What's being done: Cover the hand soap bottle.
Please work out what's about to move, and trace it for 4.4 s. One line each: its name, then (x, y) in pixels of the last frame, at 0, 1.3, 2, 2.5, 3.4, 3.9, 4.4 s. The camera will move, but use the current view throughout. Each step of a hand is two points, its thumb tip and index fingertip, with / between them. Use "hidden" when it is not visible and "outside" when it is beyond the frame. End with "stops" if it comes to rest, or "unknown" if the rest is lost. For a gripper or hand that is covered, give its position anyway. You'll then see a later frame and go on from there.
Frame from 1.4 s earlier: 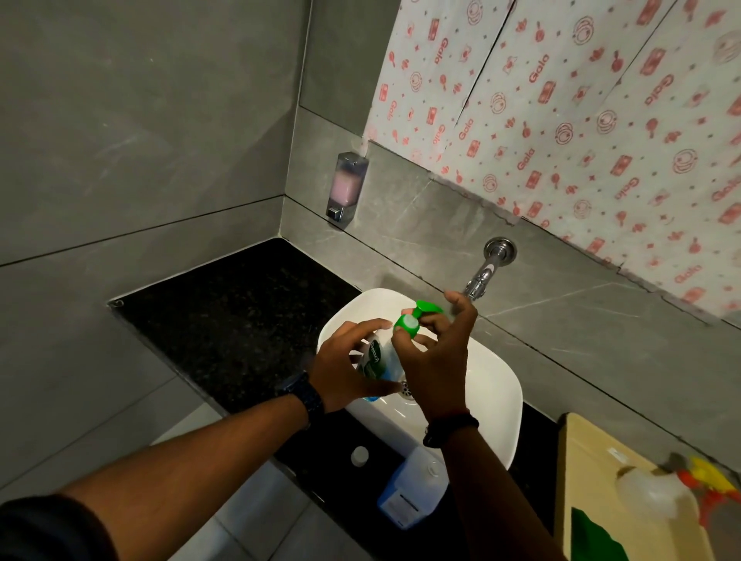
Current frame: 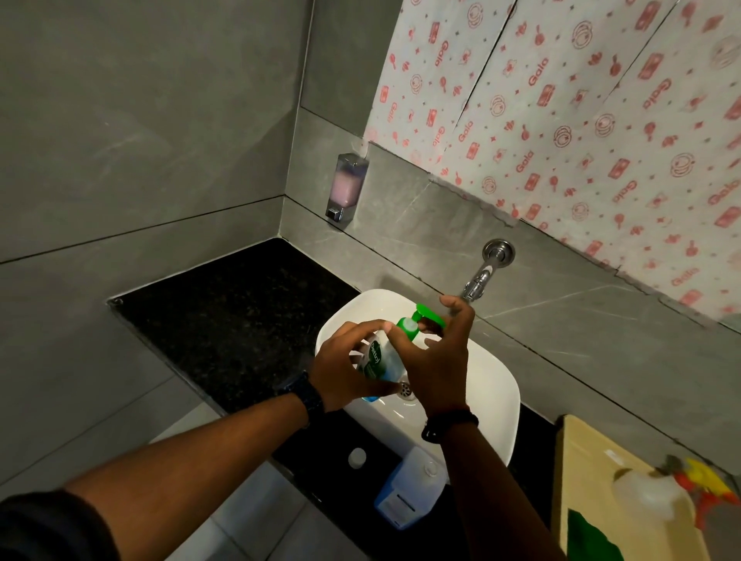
clear hand soap bottle: (381, 360) (383, 363) (377, 359) (328, 349) (258, 365) stops
green soap pump top: (415, 322) (415, 321) (404, 334) (348, 319) (261, 348) stops
left hand: (396, 384)/(388, 326) (403, 388)/(390, 327) (395, 387)/(379, 324) (349, 370)/(326, 320) (267, 386)/(254, 349) (271, 352)/(237, 326) (362, 418)/(355, 404)
right hand: (388, 330)/(433, 299) (385, 328)/(426, 302) (420, 313)/(435, 350) (365, 306)/(362, 346) (268, 419)/(295, 396) (279, 409)/(300, 394) (456, 412)/(465, 410)

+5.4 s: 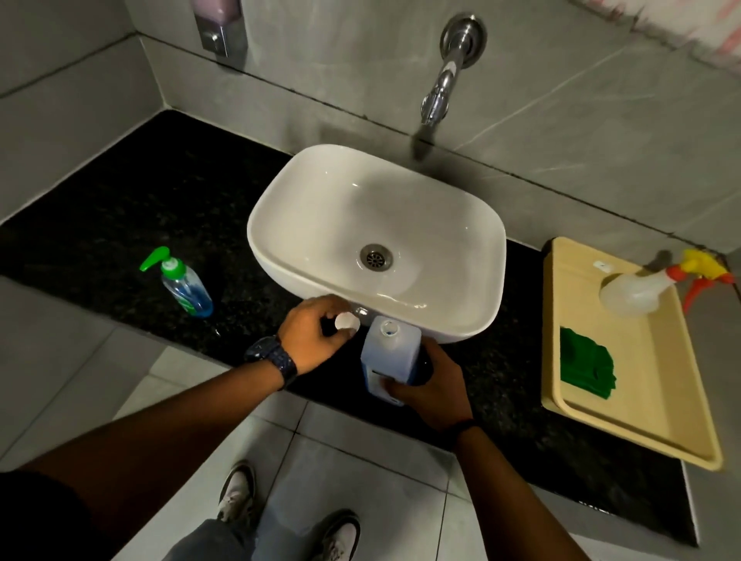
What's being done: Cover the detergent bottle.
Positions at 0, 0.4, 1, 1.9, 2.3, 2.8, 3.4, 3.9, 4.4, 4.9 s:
blue detergent bottle: (390, 360) (392, 311) (415, 297) (415, 279) (408, 289) (421, 276) (410, 272) (398, 274) (439, 237) (587, 250)
white bottle cap: (346, 323) (388, 232) (427, 235) (440, 216) (420, 218) (442, 213) (430, 206) (407, 208) (473, 158) (657, 217)
left hand: (351, 332)/(348, 316) (399, 246)/(396, 212) (417, 253)/(452, 212) (412, 210)/(426, 191) (466, 245)/(458, 182) (421, 210)/(417, 192) (429, 220)/(434, 178) (416, 221)/(417, 187) (415, 263)/(416, 213) (551, 277)/(558, 217)
right hand: (382, 381)/(402, 336) (379, 328)/(411, 287) (396, 312)/(434, 269) (399, 294)/(438, 253) (390, 298)/(428, 256) (403, 289)/(444, 250) (391, 286)/(431, 248) (382, 288)/(419, 243) (438, 241)/(459, 207) (581, 236)/(619, 239)

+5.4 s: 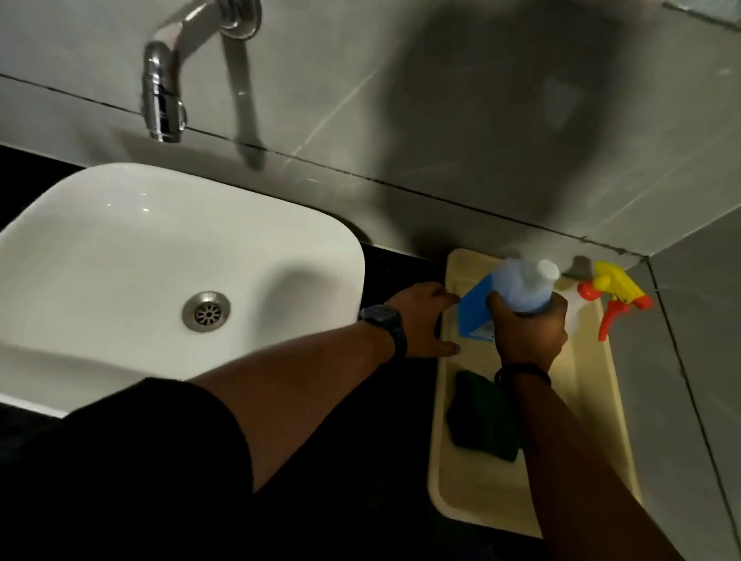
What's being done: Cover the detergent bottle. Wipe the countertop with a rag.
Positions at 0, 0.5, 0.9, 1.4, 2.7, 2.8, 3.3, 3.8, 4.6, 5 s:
blue detergent bottle: (504, 298) (505, 277) (500, 271) stops
white bottle cap: (545, 272) (535, 258) (530, 244) stops
green rag: (483, 416) (483, 416) (483, 416) (468, 395) (229, 485) (206, 482) (60, 515) (218, 480) (238, 484) (152, 473)
left hand: (459, 349)/(455, 292) (453, 371)/(456, 295) (454, 378)/(461, 304) (454, 396)/(454, 371) (14, 530)/(8, 418) (11, 532)/(7, 419) (24, 530)/(11, 419) stops
right hand: (492, 292)/(533, 287) (486, 277)/(526, 275) (512, 297)/(534, 300) (452, 403)/(468, 380) (195, 483)/(229, 457) (154, 476)/(187, 449) (51, 529)/(51, 487) (184, 474)/(223, 445) (210, 489)/(248, 453) (113, 471)/(150, 438)

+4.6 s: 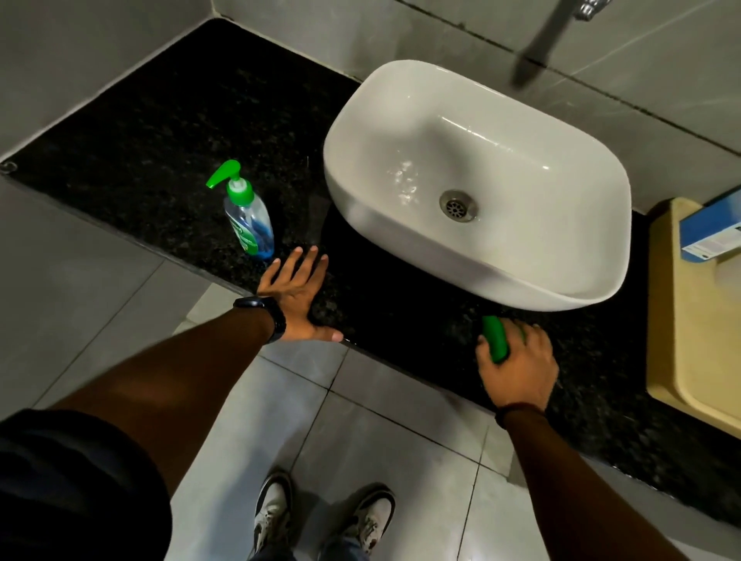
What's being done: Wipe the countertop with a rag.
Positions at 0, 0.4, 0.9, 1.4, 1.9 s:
green rag: (500, 344) (434, 317) (432, 340) (738, 316) (703, 334)
left hand: (343, 335)/(327, 254) (343, 336)/(326, 253) (343, 335)/(326, 254) (607, 372)/(611, 344) (714, 328)/(718, 292)
right hand: (485, 340)/(502, 324) (403, 309)/(423, 294) (417, 351)/(427, 325) (723, 314)/(733, 301) (677, 339)/(685, 321)

